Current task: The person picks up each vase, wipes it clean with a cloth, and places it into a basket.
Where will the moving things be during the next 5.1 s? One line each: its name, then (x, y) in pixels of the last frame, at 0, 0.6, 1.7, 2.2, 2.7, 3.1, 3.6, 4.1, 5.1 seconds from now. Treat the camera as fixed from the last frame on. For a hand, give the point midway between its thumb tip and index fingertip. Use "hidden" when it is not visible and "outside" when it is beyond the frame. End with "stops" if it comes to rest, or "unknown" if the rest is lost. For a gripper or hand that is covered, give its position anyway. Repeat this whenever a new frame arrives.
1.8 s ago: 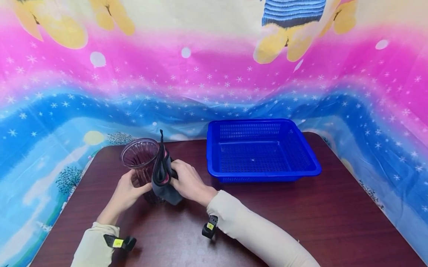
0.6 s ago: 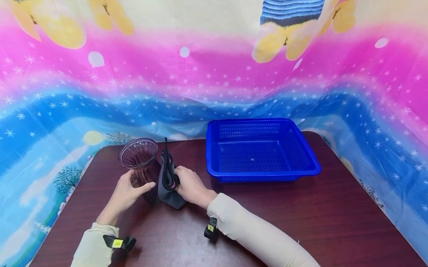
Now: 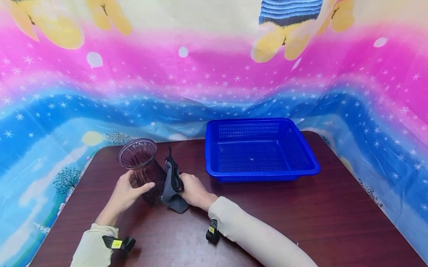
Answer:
dark gray cloth: (172, 185) (174, 186) (174, 186) (175, 186) (175, 186) (175, 185) (174, 186) (172, 186) (162, 174)
right hand: (179, 190) (178, 190) (178, 189) (178, 189) (178, 189) (178, 189) (179, 189) (177, 189) (164, 172)

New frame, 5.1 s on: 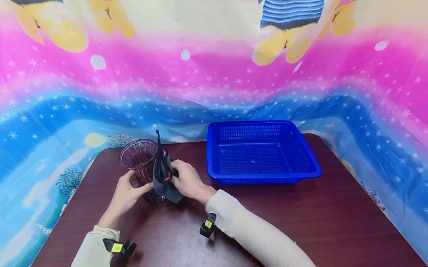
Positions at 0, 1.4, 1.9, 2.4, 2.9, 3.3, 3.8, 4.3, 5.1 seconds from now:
dark gray cloth: (164, 176) (172, 185) (173, 186) (173, 186) (168, 183) (162, 175) (162, 174) (169, 183) (173, 186)
right hand: (165, 173) (178, 189) (180, 190) (178, 191) (171, 184) (165, 174) (166, 175) (175, 184) (179, 190)

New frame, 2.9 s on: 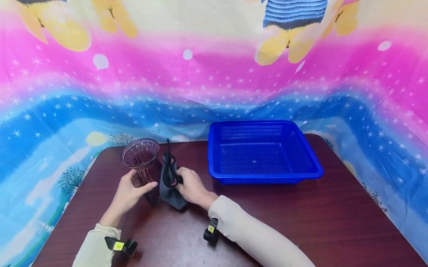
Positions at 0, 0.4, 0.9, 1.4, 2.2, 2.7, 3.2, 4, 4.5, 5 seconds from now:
dark gray cloth: (170, 182) (163, 174) (163, 173) (170, 182) (174, 185) (174, 186) (168, 180) (162, 171) (167, 176) (172, 184)
right hand: (173, 183) (166, 174) (167, 174) (176, 183) (180, 189) (179, 189) (171, 180) (166, 171) (172, 178) (178, 187)

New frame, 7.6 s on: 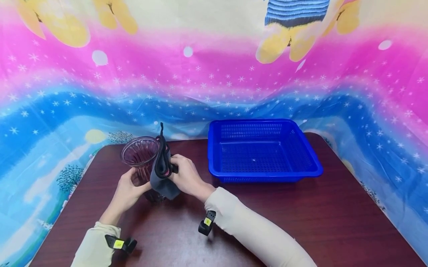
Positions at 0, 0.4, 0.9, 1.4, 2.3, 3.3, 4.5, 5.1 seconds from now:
dark gray cloth: (163, 171) (162, 168) (165, 172) (170, 179) (174, 184) (169, 180) (166, 173) (173, 183)
right hand: (163, 171) (164, 169) (169, 173) (174, 181) (180, 189) (172, 180) (169, 175) (179, 186)

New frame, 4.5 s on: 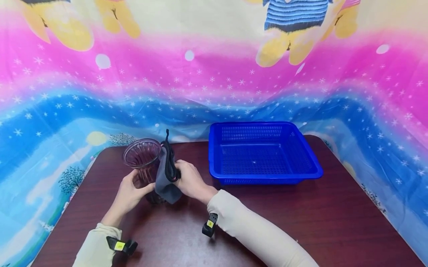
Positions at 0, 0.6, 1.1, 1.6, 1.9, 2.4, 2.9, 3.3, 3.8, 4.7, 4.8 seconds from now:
dark gray cloth: (167, 175) (173, 185) (175, 186) (175, 186) (173, 186) (167, 177) (163, 171) (164, 173) (171, 181) (176, 186) (176, 186)
right hand: (170, 177) (180, 188) (180, 190) (180, 189) (176, 187) (167, 177) (165, 172) (168, 173) (176, 183) (181, 191) (181, 192)

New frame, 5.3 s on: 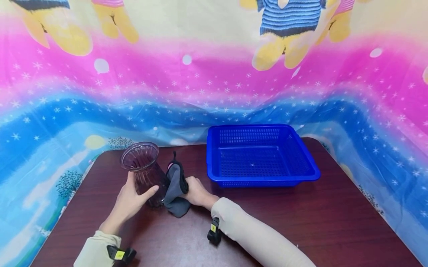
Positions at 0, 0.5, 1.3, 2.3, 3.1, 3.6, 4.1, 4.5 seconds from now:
dark gray cloth: (175, 189) (176, 189) (176, 189) (175, 190) (174, 190) (171, 188) (164, 179) (160, 175)
right hand: (180, 194) (180, 194) (181, 194) (181, 195) (178, 195) (174, 189) (165, 178) (163, 175)

